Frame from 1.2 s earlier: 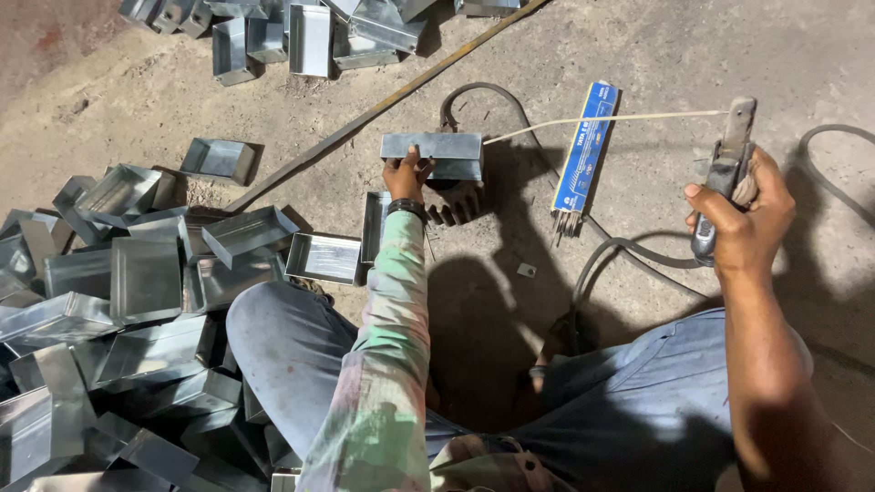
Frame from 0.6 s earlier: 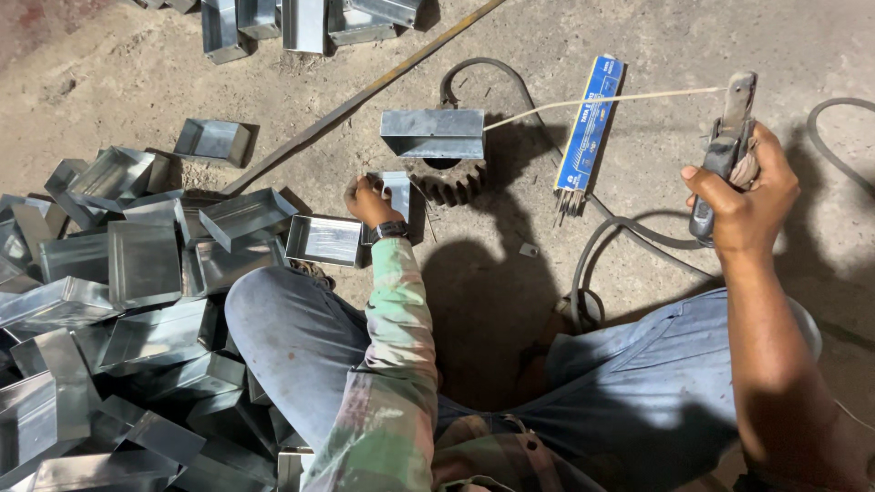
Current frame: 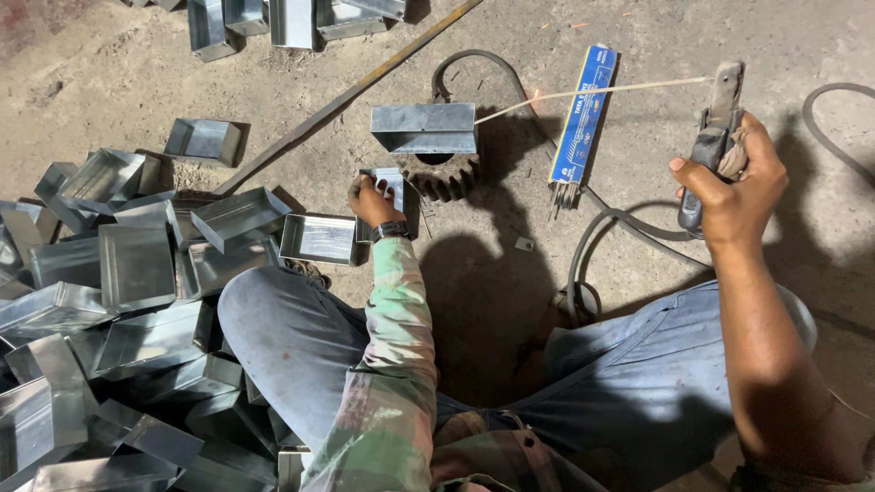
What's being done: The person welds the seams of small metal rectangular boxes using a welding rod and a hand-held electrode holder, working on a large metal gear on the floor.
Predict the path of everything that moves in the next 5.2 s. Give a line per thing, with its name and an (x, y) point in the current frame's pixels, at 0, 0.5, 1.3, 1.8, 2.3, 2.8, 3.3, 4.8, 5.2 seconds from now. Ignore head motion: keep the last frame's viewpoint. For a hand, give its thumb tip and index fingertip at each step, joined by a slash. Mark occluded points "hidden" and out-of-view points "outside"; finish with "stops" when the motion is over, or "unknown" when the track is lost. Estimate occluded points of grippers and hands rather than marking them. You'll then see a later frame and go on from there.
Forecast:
electrode holder: (711, 144) (692, 147) (713, 137) (715, 139) (716, 140) (717, 133) (728, 134) (713, 135) (719, 143)
thin bent welding rod: (593, 90) (591, 90) (592, 85) (594, 86) (595, 85) (608, 83) (618, 68) (609, 79) (602, 79)
left hand: (366, 178)/(363, 176) (386, 136)/(389, 140) (391, 129)/(396, 132) (391, 130)/(394, 134) (389, 130)/(392, 133) (387, 131)/(389, 130) (384, 130)/(386, 133) (384, 129)/(389, 132) (393, 119)/(390, 122)
right hand: (682, 160)/(707, 131) (665, 170)/(699, 133) (687, 151)/(708, 118) (690, 155)/(711, 113) (692, 147)/(706, 125) (699, 150)/(710, 123) (703, 146)/(716, 134) (698, 153)/(713, 124) (698, 154)/(717, 137)

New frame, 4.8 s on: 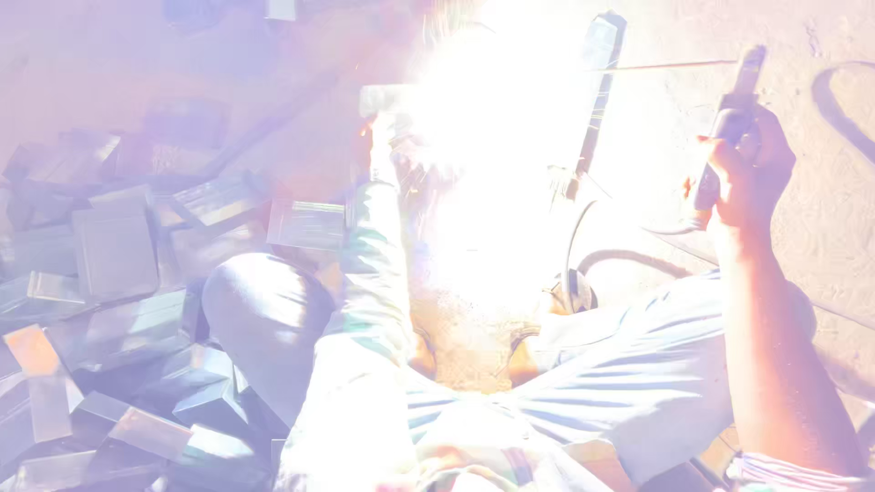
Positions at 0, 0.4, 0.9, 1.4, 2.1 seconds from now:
electrode holder: (730, 131) (735, 139) (745, 158) (733, 155) (733, 142)
thin bent welding rod: (622, 67) (613, 67) (621, 81) (612, 85) (622, 80)
rectangular sheet metal box: (407, 107) (413, 120) (433, 127) (423, 125) (423, 125)
left hand: (380, 113)/(386, 116) (390, 103)/(387, 106) (440, 100)/(438, 92) (371, 94)/(370, 95) (322, 102)/(322, 107)
right hand: (713, 150)/(730, 119) (712, 151)/(733, 132) (715, 164)/(737, 153) (705, 165)/(720, 154) (704, 154)/(724, 124)

